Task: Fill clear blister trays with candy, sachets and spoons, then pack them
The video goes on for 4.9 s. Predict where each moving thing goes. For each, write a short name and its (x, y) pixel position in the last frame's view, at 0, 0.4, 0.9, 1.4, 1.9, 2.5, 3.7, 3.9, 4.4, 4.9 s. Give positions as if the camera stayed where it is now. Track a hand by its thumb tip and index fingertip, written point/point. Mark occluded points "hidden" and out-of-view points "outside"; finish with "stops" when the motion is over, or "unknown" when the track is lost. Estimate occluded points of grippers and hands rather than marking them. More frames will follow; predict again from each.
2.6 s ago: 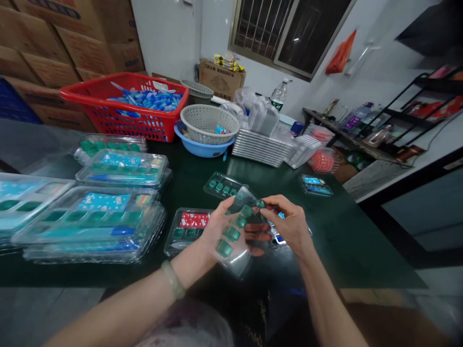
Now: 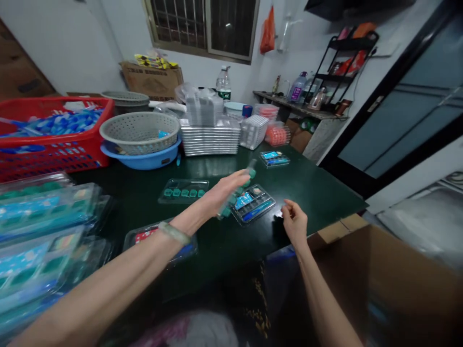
clear lid with green candies: (237, 191) (252, 196) (252, 201) (212, 204) (149, 248) (151, 241) stops
blister tray with blue sachet: (252, 204) (252, 204) (252, 207) (212, 209) (151, 255) (154, 247) stops
clear lid with green candies: (184, 192) (184, 192) (184, 192) (184, 192) (184, 192) (184, 192) (193, 196) (194, 190) (185, 172) (227, 166)
blister tray with blue sachet: (275, 158) (275, 158) (275, 158) (275, 158) (275, 158) (272, 158) (259, 198) stops
left hand: (246, 177)/(250, 172) (272, 203)/(263, 184) (269, 218)/(266, 191) (209, 225)/(226, 181) (169, 257)/(188, 204) (173, 209)/(195, 180) (181, 193)/(178, 191) (182, 183)/(178, 187) (188, 173)/(197, 173) (221, 161)/(236, 160)
right hand: (284, 206)/(284, 199) (285, 209)/(282, 204) (284, 210)/(282, 206) (287, 213)/(287, 208) (286, 215)/(287, 210) (268, 171)/(268, 165) (208, 206)/(208, 210) (208, 201)/(207, 205) (199, 194)/(197, 200) (231, 191)/(226, 191)

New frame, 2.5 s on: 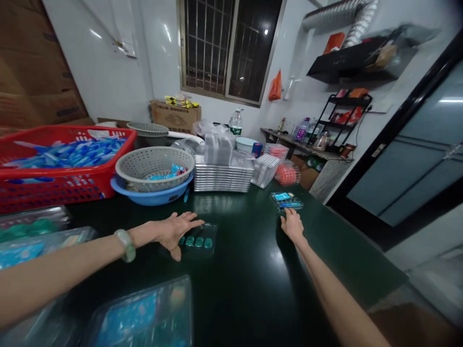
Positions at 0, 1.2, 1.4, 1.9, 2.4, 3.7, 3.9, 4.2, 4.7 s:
clear lid with green candies: (195, 239) (201, 246) (204, 240) (202, 228) (255, 230) (292, 243) (284, 245) (281, 248) (276, 249)
blister tray with blue sachet: (287, 200) (277, 255) (277, 255) (277, 255) (277, 255) (277, 255) (277, 255) (277, 255) (273, 253)
left hand: (175, 262)/(204, 222) (188, 240)/(184, 235) (192, 229)/(186, 232) (205, 227)/(213, 225) (248, 223)/(259, 214) (309, 259)/(288, 223) (312, 269)/(286, 232) (310, 270)/(282, 234) (288, 271)/(279, 230)
right hand: (283, 216)/(284, 209) (217, 260)/(216, 266) (217, 255)/(215, 260) (214, 257)/(210, 265) (259, 268)/(251, 264) (312, 273)/(306, 265) (311, 275)/(306, 266) (313, 276)/(307, 267) (314, 280)/(310, 272)

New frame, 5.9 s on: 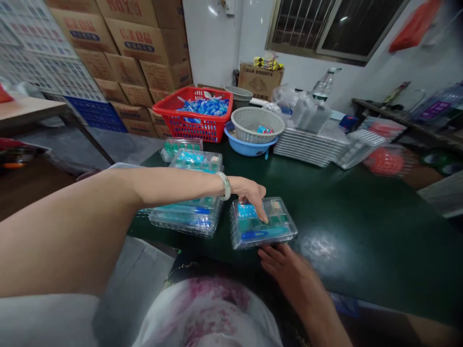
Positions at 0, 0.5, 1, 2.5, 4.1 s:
clear lid with green candies: (263, 217) (275, 214) (281, 191) (312, 214) (314, 216)
blister tray with blue sachet: (263, 223) (273, 219) (278, 197) (311, 219) (313, 221)
blister tray with red sachet: (262, 238) (260, 230) (268, 213) (306, 234) (312, 234)
stack of filled blister trays: (187, 211) (187, 211) (187, 211) (191, 205) (215, 226)
left hand: (273, 215)/(260, 208) (285, 219)/(277, 215) (279, 193)/(278, 194) (182, 225)/(203, 192) (225, 218)/(221, 213)
right hand: (290, 244)/(277, 242) (289, 225)/(287, 231) (304, 227)/(296, 220) (326, 217)/(331, 217) (233, 228)/(241, 213)

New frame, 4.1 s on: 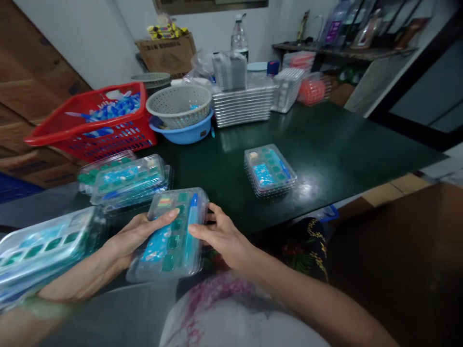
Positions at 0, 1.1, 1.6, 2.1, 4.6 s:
stack of filled blister trays: (171, 234) (187, 237) (165, 243) (168, 242) (257, 144)
right hand: (188, 225)/(203, 204) (229, 210)/(222, 205) (209, 212)/(206, 210) (200, 225)/(204, 206) (305, 132)/(292, 128)

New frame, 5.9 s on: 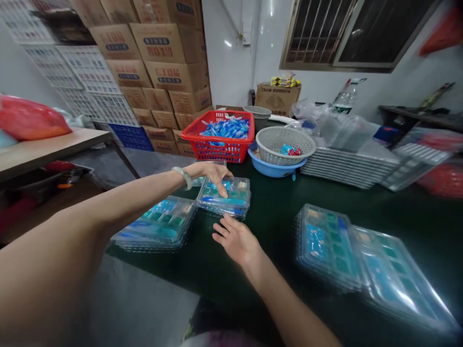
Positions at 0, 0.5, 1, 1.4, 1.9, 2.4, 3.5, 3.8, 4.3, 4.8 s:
filled blister pack with blue sachet: (226, 191) (235, 200) (243, 209) (248, 209) (246, 208) (295, 203) outside (397, 268) (410, 274) (410, 274)
filled blister pack with blue sachet: hidden hidden hidden (245, 218) (240, 218) (240, 211) (243, 206) (247, 208) stops
left hand: (227, 189)/(235, 180) (239, 204)/(234, 198) unknown
right hand: (226, 215)/(225, 215) (254, 202)/(252, 207) (259, 217)/(260, 216) (258, 217)/(265, 209) (257, 210)/(266, 206) (324, 213)/(326, 200) outside (430, 276)/(439, 271) (258, 226)/(257, 228) (261, 217)/(266, 222)

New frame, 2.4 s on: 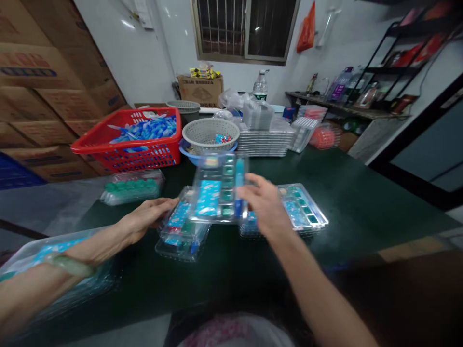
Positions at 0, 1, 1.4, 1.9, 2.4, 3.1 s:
filled blister pack with blue sachet: (220, 189) (326, 181) (304, 206) stops
filled blister pack with blue sachet: (184, 217) (189, 210) (191, 211) (190, 215) (189, 212) (192, 190)
filled blister pack with red sachet: (183, 228) (189, 221) (188, 224) (187, 227) (183, 229) (185, 234)
left hand: (179, 199)/(179, 203) (186, 205)/(182, 205) (186, 208)/(183, 208) (190, 211)/(186, 207) (190, 209)/(183, 216) (163, 182)/(171, 196)
right hand: (241, 189)/(245, 177) (340, 184)/(335, 179) (317, 203)/(320, 198) (200, 224)/(201, 226) (202, 213)/(208, 216) (208, 194)/(218, 184)

